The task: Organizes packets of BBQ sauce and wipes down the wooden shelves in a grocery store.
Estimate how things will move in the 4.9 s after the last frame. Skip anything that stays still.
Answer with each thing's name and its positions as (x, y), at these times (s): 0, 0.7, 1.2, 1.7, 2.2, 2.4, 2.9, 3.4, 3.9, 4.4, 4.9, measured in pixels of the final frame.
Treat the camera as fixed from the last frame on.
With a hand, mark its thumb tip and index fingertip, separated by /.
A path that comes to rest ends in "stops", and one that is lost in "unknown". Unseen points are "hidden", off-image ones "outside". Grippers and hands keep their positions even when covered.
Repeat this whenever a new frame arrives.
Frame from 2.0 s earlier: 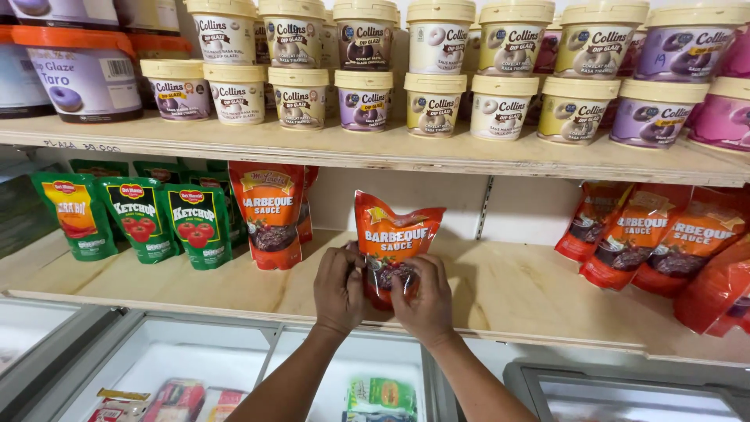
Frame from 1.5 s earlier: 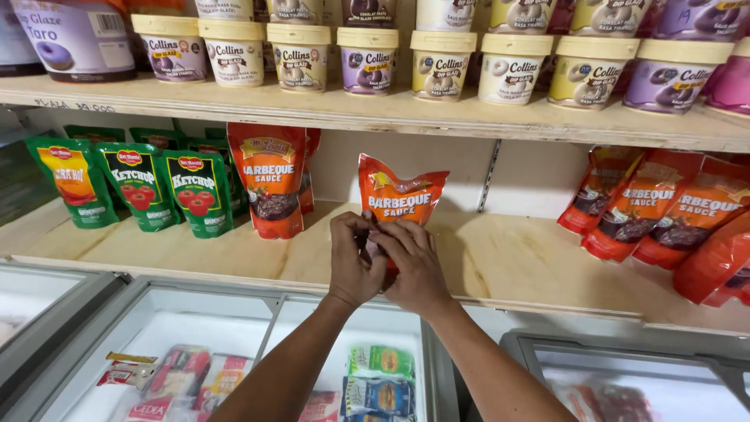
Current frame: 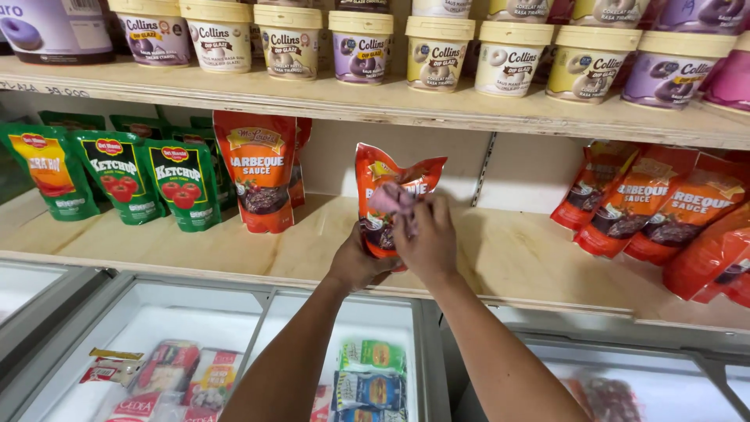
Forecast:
red barbeque sauce pouch: (396, 202) (369, 199) (332, 185) (332, 172) (331, 167) (330, 168) (330, 166) stops
small pink cloth: (395, 200) (385, 251) (366, 264) (366, 262) (361, 258) (360, 258) (359, 260) (371, 250) (386, 260) (461, 268) (477, 268)
left hand: (399, 269)/(376, 234) (376, 255)/(330, 207) (360, 235)/(298, 205) (353, 215)/(305, 189) (351, 211)/(306, 189) (350, 210)/(307, 189) (348, 210)/(308, 192) (364, 219)/(349, 230) (381, 247)/(366, 254) (451, 250)/(426, 253) (464, 251)/(442, 254)
right hand: (399, 220)/(410, 217) (393, 261)/(392, 254) (363, 270)/(365, 255) (367, 268)/(365, 251) (372, 264)/(357, 247) (371, 266)/(357, 249) (370, 268)/(357, 249) (367, 262)/(373, 246) (387, 273)/(390, 255) (532, 257)/(540, 247) (573, 227)/(632, 220)

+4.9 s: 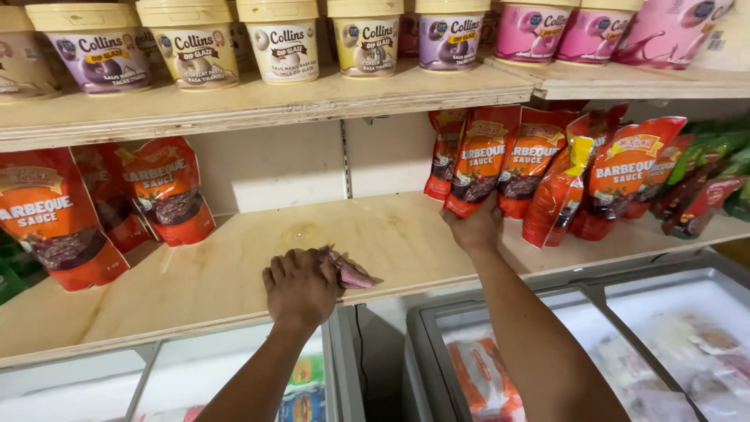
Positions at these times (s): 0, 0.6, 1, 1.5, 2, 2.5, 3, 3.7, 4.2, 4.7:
red barbeque sauce pouch: (479, 163) (478, 164) (489, 171) (439, 189) (276, 215) (166, 238) (159, 238) (162, 247) (131, 239) (150, 232)
small pink cloth: (349, 272) (348, 272) (350, 273) (353, 271) (264, 302) (147, 318) (135, 254) (99, 269) (108, 275) (110, 285)
left hand: (327, 259)/(314, 264) (325, 257)/(313, 266) (328, 259)/(314, 267) (330, 261)/(318, 264) (239, 274)/(233, 262) (125, 269)/(130, 242) (105, 196)/(114, 200) (107, 208)/(121, 203) (111, 246)/(116, 236) (195, 320)/(182, 281)
right hand: (442, 208)/(495, 190) (444, 203)/(491, 195) (451, 204)/(492, 197) (412, 229)/(463, 205) (259, 274)/(303, 251) (197, 233)/(221, 231) (208, 180)/(201, 187) (210, 174)/(210, 170) (106, 315)/(50, 300) (120, 291)/(123, 291)

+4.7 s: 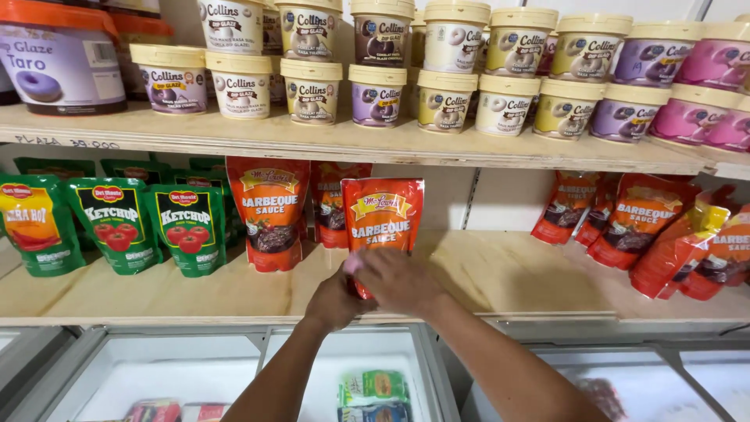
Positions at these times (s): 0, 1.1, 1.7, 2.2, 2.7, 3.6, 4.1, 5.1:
red barbeque sauce pouch: (382, 231) (353, 229) (344, 215) stops
small pink cloth: (353, 266) (374, 287) (362, 279) (361, 279) (362, 279) (387, 281) (488, 278) (542, 284)
left hand: (381, 308)/(361, 276) (355, 289)/(333, 261) (343, 272)/(321, 241) (343, 270)/(319, 242) (341, 275)/(318, 244) (353, 284)/(322, 272) (403, 298)/(360, 288) (561, 288)/(545, 264)
right hand: (361, 272)/(360, 272) (366, 297)/(377, 279) (355, 288)/(367, 261) (354, 288)/(364, 257) (353, 287)/(365, 256) (385, 292)/(389, 275) (486, 284)/(487, 269) (540, 281)/(544, 269)

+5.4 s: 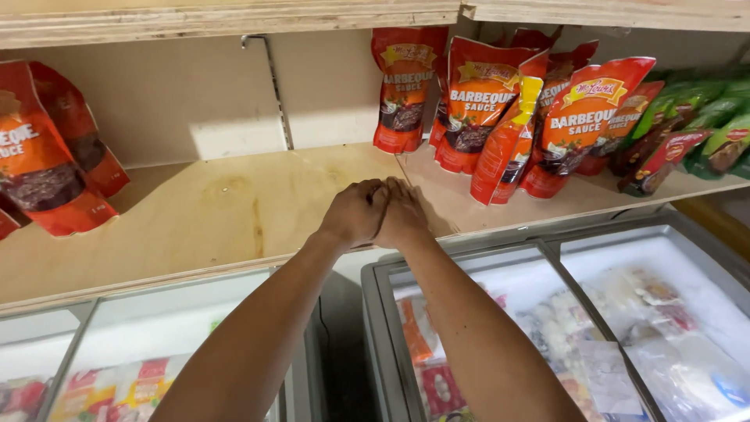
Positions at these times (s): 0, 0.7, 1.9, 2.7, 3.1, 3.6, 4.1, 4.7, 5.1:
red barbeque sauce pouch: (404, 90) (408, 92) (391, 106) (225, 151) (217, 160) (165, 170) (165, 175) (190, 166) (175, 164)
small pink cloth: hidden hidden hidden (365, 193) (297, 208) (295, 196) (182, 174) (159, 187) (226, 221)
left hand: (382, 191)/(380, 186) (407, 143)/(374, 121) (371, 92)/(361, 101) (196, 136)/(184, 154) (170, 145)/(182, 146) (108, 146)/(130, 153) (212, 234)/(193, 200) (233, 256)/(214, 215) (225, 245)/(194, 205)
right hand: (370, 214)/(382, 184) (390, 203)/(386, 191) (373, 202)/(379, 200) (361, 197)/(364, 196) (269, 148)/(274, 124) (232, 151)/(237, 139) (192, 186)/(168, 157) (191, 209)/(158, 192) (231, 239)/(228, 188)

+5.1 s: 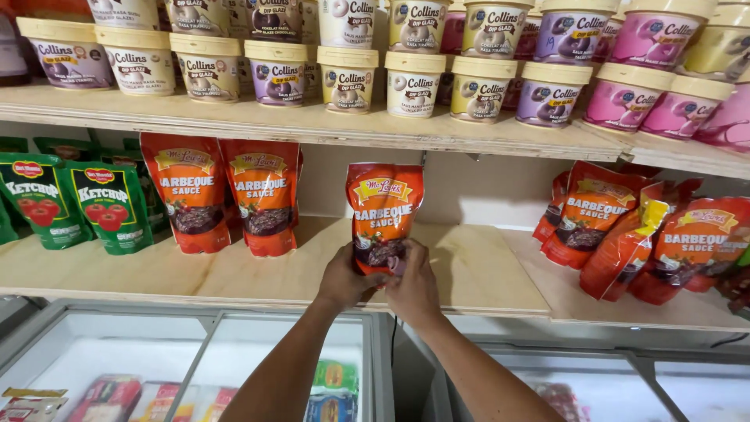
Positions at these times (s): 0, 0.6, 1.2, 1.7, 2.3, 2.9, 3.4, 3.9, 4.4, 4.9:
red barbeque sauce pouch: (383, 219) (366, 211) (349, 207) (347, 194) (341, 187) (339, 182) stops
small pink cloth: (396, 265) (379, 281) (382, 282) (380, 278) (378, 280) (375, 281) (375, 282) (376, 281) (396, 286) (416, 290)
left hand: (393, 283)/(367, 250) (369, 270)/(341, 243) (350, 264)/(312, 238) (367, 247)/(316, 222) (359, 232)/(318, 214) (357, 227)/(321, 215) (351, 225)/(323, 221) (354, 225)/(321, 223) (382, 240)/(363, 249) (414, 275)/(397, 282)
right hand: (395, 279)/(404, 241) (377, 292)/(380, 277) (379, 292)/(374, 282) (376, 288)/(380, 273) (371, 282)/(374, 267) (369, 283)/(371, 267) (368, 282)/(370, 266) (370, 281)/(371, 266) (391, 276)/(391, 249) (425, 284)/(425, 285)

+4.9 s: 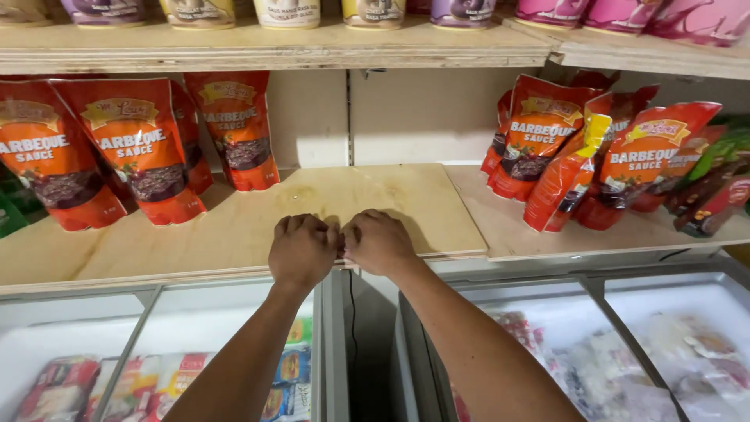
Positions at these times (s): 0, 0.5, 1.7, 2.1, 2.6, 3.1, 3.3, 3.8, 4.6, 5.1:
red barbeque sauce pouch with yellow tag: (568, 172) (568, 172) (528, 160) (432, 182) (340, 163) (255, 157) (245, 180) (235, 182) (260, 166) (248, 168)
small pink cloth: (341, 243) (441, 247) (465, 237) (459, 265) (373, 243) (279, 232) (311, 180) (254, 103) (245, 182) (260, 204)
left hand: (335, 227)/(322, 236) (419, 222)/(410, 226) (451, 229)/(447, 211) (471, 212)/(442, 216) (363, 167)/(342, 183) (270, 180)/(253, 173) (210, 144)/(239, 161) (201, 131)/(234, 138) (221, 133)/(243, 148) (214, 181)/(243, 190)
right hand: (348, 235)/(354, 236) (512, 212)/(523, 215) (491, 214)/(529, 197) (464, 228)/(483, 196) (370, 210)/(393, 196) (297, 238)/(298, 225) (309, 196)/(329, 189) (251, 136)/(261, 102) (234, 247)/(222, 209) (251, 257)/(241, 217)

